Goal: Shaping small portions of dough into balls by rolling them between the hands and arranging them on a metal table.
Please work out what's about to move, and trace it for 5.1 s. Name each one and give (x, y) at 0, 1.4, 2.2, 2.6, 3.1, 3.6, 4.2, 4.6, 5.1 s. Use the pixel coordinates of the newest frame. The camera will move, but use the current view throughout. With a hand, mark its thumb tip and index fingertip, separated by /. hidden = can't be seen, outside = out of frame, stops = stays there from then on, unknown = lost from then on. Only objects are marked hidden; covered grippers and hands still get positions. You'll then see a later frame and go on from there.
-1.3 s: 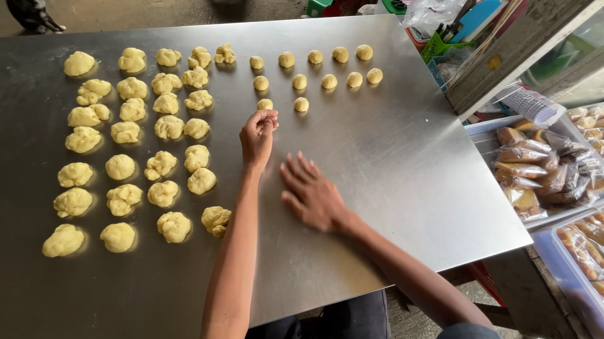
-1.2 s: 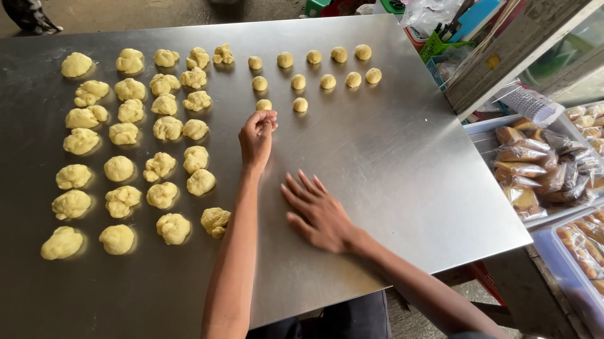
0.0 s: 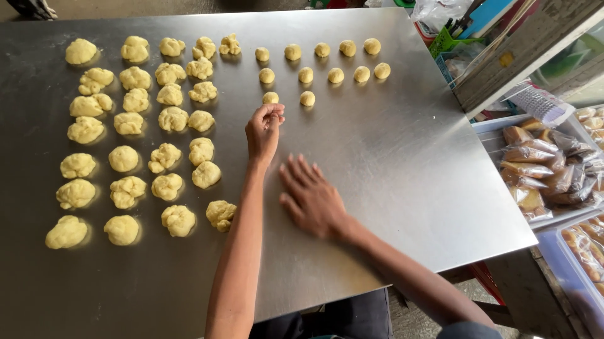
right hand: (278, 198)/(279, 167) (297, 236)/(291, 203) (332, 228)/(335, 194) (275, 217)/(274, 183) (311, 184)/(321, 157) (339, 194)/(339, 168) (340, 199)/(342, 174) (310, 229)/(305, 198) (298, 222)/(295, 192)

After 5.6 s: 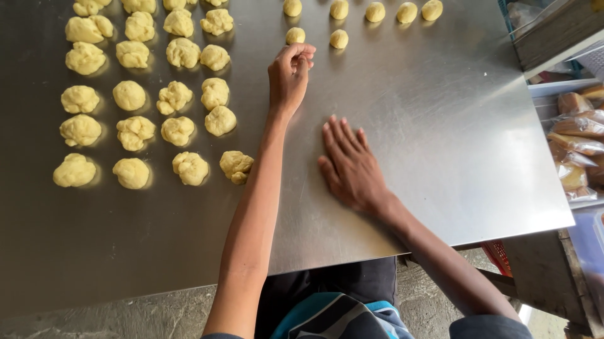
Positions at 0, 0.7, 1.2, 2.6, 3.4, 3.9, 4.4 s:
right hand: (322, 159)/(325, 125) (322, 186)/(323, 151) (333, 161)/(338, 128) (357, 187)/(364, 152) (361, 136)/(375, 108) (381, 154)/(387, 126) (371, 177)/(379, 147)

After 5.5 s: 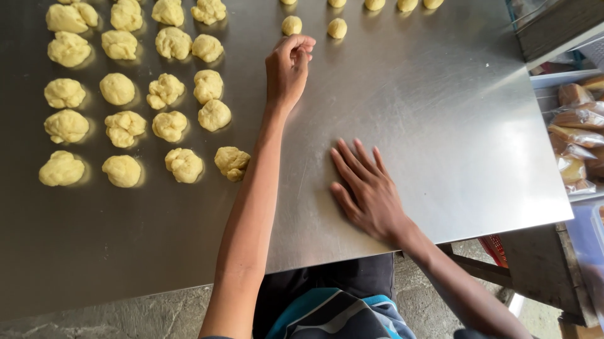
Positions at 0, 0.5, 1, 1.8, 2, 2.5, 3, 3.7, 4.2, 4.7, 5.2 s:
right hand: (333, 187)/(332, 150) (327, 157)/(335, 119) (332, 147)/(340, 113) (333, 200)/(335, 160) (369, 164)/(373, 131) (358, 198)/(361, 162) (322, 188)/(315, 152) (371, 179)/(377, 142) (326, 197)/(326, 159) (317, 182)/(319, 146) (324, 147)/(334, 114)

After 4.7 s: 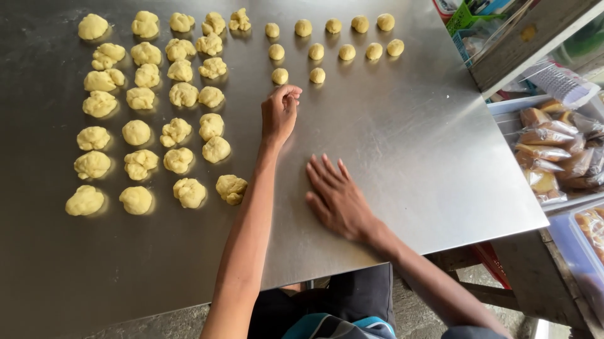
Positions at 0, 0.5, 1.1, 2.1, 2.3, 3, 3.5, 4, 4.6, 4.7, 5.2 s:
right hand: (305, 197)/(305, 167) (310, 168)/(318, 140) (314, 165)/(325, 139) (352, 186)/(351, 161) (325, 156)/(329, 136) (299, 179)/(299, 155) (333, 160)/(331, 140) (346, 179)/(349, 153) (342, 181)/(344, 154) (338, 155)/(339, 134) (342, 175)/(349, 148)

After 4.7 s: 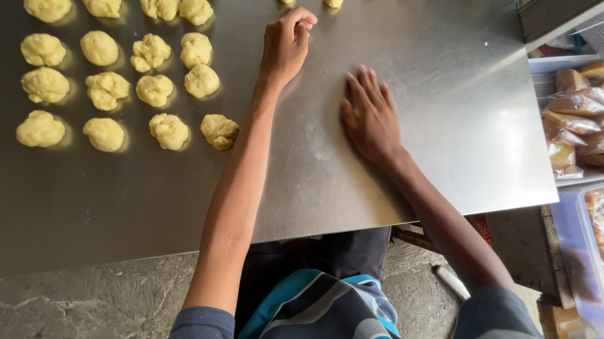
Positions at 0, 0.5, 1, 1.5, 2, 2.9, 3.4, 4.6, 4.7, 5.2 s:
right hand: (346, 103)/(350, 76) (349, 128)/(361, 96) (337, 157)/(334, 123) (306, 145)/(298, 114) (293, 108)/(293, 71) (335, 148)/(333, 116) (314, 150)/(312, 119) (304, 129)/(306, 91) (324, 149)/(326, 110) (294, 135)/(297, 96)

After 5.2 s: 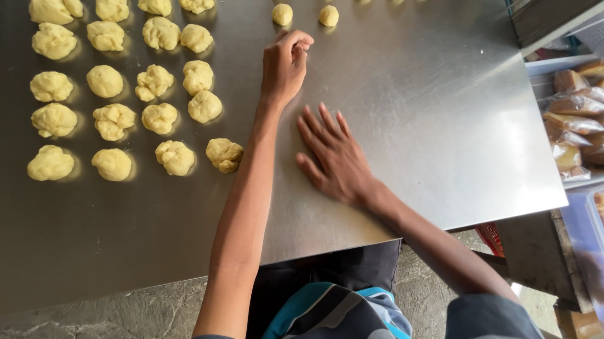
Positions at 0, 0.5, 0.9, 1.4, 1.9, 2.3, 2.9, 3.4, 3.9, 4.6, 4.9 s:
right hand: (298, 158)/(298, 118) (298, 134)/(309, 95) (325, 163)/(330, 123) (332, 167)/(335, 130) (319, 176)/(314, 142) (313, 123)/(319, 91) (313, 126)/(318, 90) (335, 132)/(343, 98) (337, 164)/(343, 128) (342, 137)/(351, 103) (326, 166)/(329, 130)

